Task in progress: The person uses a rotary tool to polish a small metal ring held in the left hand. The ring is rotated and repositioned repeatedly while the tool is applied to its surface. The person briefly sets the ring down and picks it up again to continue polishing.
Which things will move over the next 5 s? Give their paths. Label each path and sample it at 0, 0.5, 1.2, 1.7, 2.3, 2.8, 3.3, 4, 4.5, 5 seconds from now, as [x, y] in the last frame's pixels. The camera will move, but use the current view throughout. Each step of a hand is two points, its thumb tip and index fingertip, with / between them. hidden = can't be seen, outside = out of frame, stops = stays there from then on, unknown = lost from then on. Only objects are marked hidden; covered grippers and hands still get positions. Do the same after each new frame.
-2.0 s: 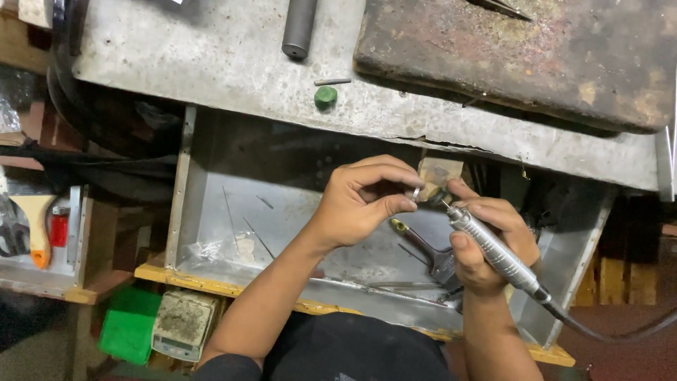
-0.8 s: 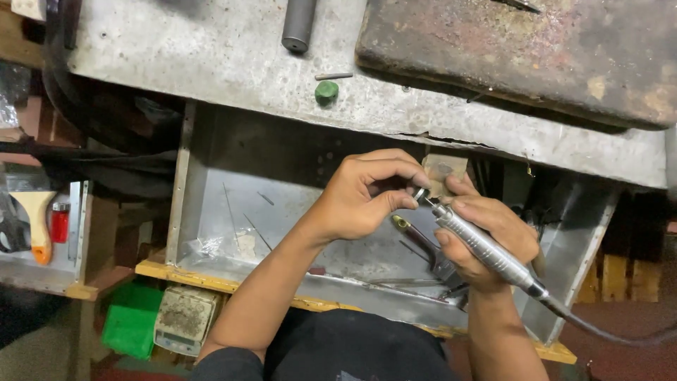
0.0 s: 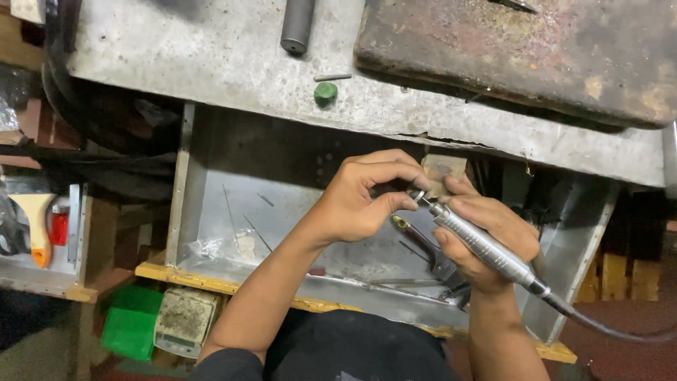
silver rotary tool handpiece: [481, 244] [500, 251] [482, 246] [503, 250] [479, 250] [493, 252] [509, 253] [511, 259] [499, 254] [478, 250]
left hand: [425, 199]/[429, 187] [418, 201]/[422, 189] [423, 196]/[428, 183] [422, 196]/[426, 184] [424, 195]/[429, 186] [422, 195]/[426, 183] [422, 194]/[427, 184] [409, 202]/[407, 188] [419, 200]/[425, 178] [424, 197]/[428, 186]
right hand: [430, 227]/[452, 207] [450, 231]/[471, 213] [432, 229]/[453, 210] [452, 232]/[474, 210] [428, 230]/[450, 208] [442, 231]/[466, 211] [460, 235]/[476, 210] [470, 239]/[483, 215] [452, 236]/[469, 215] [429, 228]/[450, 211]

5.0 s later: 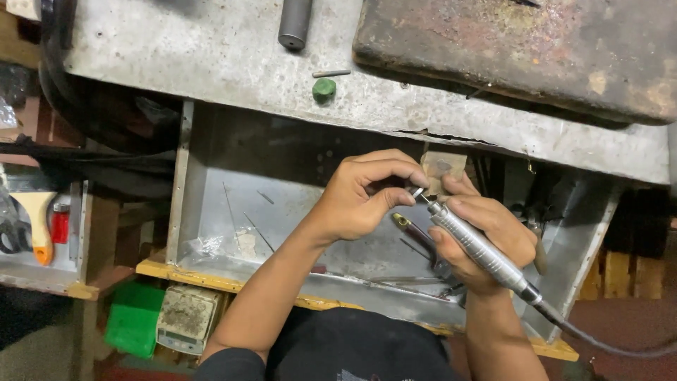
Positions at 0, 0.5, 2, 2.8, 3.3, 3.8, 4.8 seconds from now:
silver rotary tool handpiece: [478, 249] [505, 252] [501, 254] [480, 243] [508, 249] [480, 248] [493, 244]
right hand: [428, 226]/[450, 209] [455, 230]/[470, 207] [455, 231]/[473, 211] [428, 223]/[451, 206] [460, 228]/[478, 207] [425, 229]/[451, 206] [452, 220]/[472, 202]

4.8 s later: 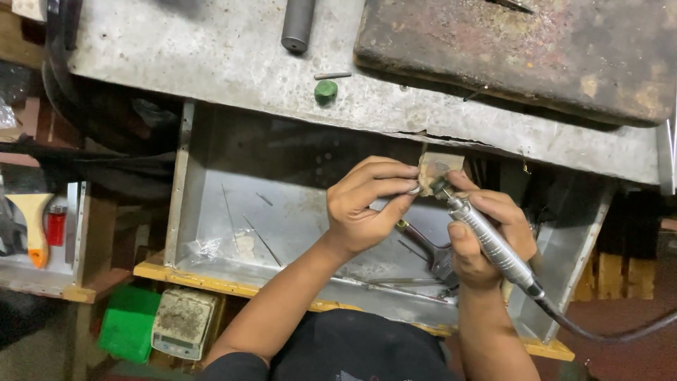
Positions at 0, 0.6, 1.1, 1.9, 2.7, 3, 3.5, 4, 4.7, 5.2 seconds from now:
silver rotary tool handpiece: [491, 242] [474, 244] [468, 245] [470, 245] [468, 247] [471, 245] [471, 243] [467, 249] [486, 240] [484, 243]
small silver ring: [415, 190] [414, 191] [413, 190] [415, 190] [415, 190] [414, 190] [414, 191] [417, 189] [408, 177] [415, 185]
left hand: [416, 186]/[416, 186] [422, 183]/[409, 174] [417, 185]/[403, 175] [416, 184]/[397, 176] [422, 182]/[401, 176] [419, 183]/[402, 177] [419, 182]/[401, 178] [424, 181]/[402, 176] [421, 185]/[411, 181] [421, 183]/[412, 183]
right hand: [450, 220]/[470, 202] [430, 224]/[452, 206] [422, 230]/[446, 210] [424, 228]/[450, 209] [422, 233]/[446, 212] [425, 228]/[452, 208] [425, 227]/[451, 207] [419, 234]/[446, 211] [445, 221]/[470, 199] [448, 221]/[470, 202]

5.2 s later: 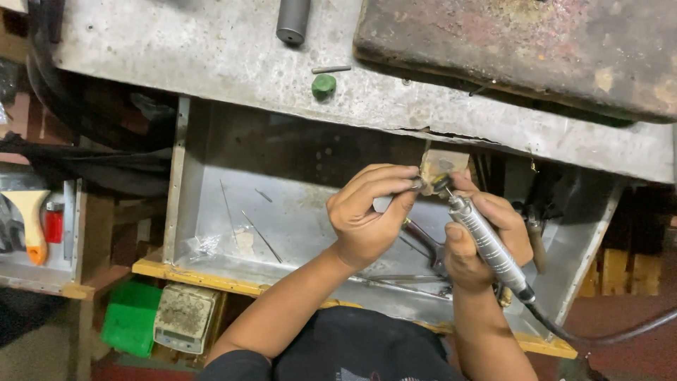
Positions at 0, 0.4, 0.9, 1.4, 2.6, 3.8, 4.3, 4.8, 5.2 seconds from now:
silver rotary tool handpiece: [488, 243] [478, 244] [468, 252] [469, 250] [465, 251] [478, 246] [479, 245] [482, 246] [485, 244]
left hand: [423, 183]/[414, 183] [424, 182]/[406, 172] [427, 180]/[406, 175] [424, 180]/[405, 174] [427, 185]/[402, 176] [426, 183]/[409, 173] [425, 181]/[407, 173] [425, 182]/[412, 171] [419, 187]/[413, 182]
right hand: [451, 220]/[474, 201] [435, 221]/[464, 203] [421, 232]/[448, 213] [423, 230]/[449, 210] [420, 231]/[447, 212] [436, 223]/[463, 204] [435, 223]/[463, 203] [438, 219]/[466, 201] [444, 217]/[473, 199]

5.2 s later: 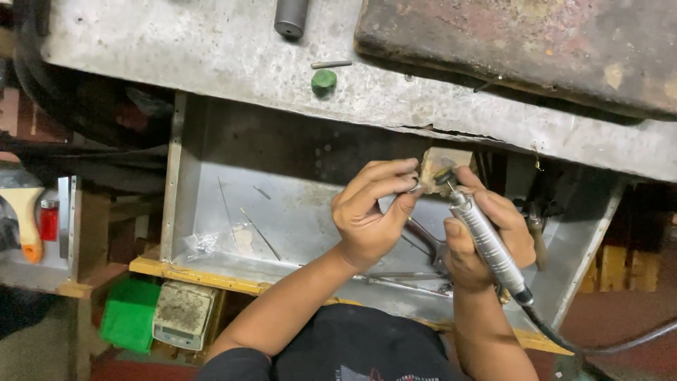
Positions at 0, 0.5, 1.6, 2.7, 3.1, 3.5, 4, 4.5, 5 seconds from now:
silver rotary tool handpiece: [488, 243] [483, 246] [473, 251] [487, 245] [490, 244] stops
small silver ring: [415, 182] [420, 187] [422, 185] [422, 185] [315, 120] [313, 101] [355, 134] [425, 188] [355, 120]
green polishing compound lump: [324, 81] [324, 81] [324, 81] [324, 81] [324, 81] [324, 81] [372, 119] [439, 180] [371, 105]
left hand: [421, 186]/[415, 181] [428, 184]/[415, 173] [434, 183]/[414, 173] [427, 181]/[415, 170] [339, 118]/[324, 124] [338, 95]/[324, 113] [386, 134]/[369, 146] [445, 185]/[433, 197] [382, 112]/[364, 138]
right hand: [446, 216]/[476, 197] [441, 224]/[469, 203] [426, 229]/[456, 209] [445, 218]/[472, 198] [451, 216]/[476, 196] [454, 224]/[477, 197] [454, 223]/[477, 197] [449, 212]/[481, 191] [457, 214]/[482, 194]

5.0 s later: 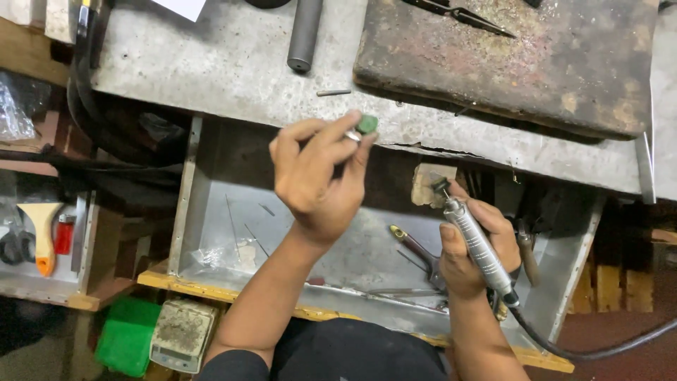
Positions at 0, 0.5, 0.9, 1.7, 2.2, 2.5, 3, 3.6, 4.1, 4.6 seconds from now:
small silver ring: [352, 135] [409, 189] [418, 199] [418, 200] [414, 202] [414, 203] [416, 200] [418, 199] [418, 201] [410, 199]
green polishing compound lump: [366, 125] [358, 110] stops
left hand: [375, 129]/[360, 151] [421, 196]/[410, 194] [426, 210]/[422, 201] [417, 193]/[415, 207] [418, 194]/[415, 211] [416, 196]/[413, 208] [421, 197]/[414, 208] [422, 196]/[416, 208] [423, 207]/[414, 207] [421, 204]/[413, 206]
right hand: [445, 222]/[467, 205] [453, 222]/[474, 205] [449, 223]/[472, 204] [433, 243]/[455, 217] [432, 236]/[455, 212] [434, 234]/[458, 210] [432, 234]/[453, 211] [432, 240]/[455, 214] [441, 226]/[467, 202] [429, 230]/[451, 207]

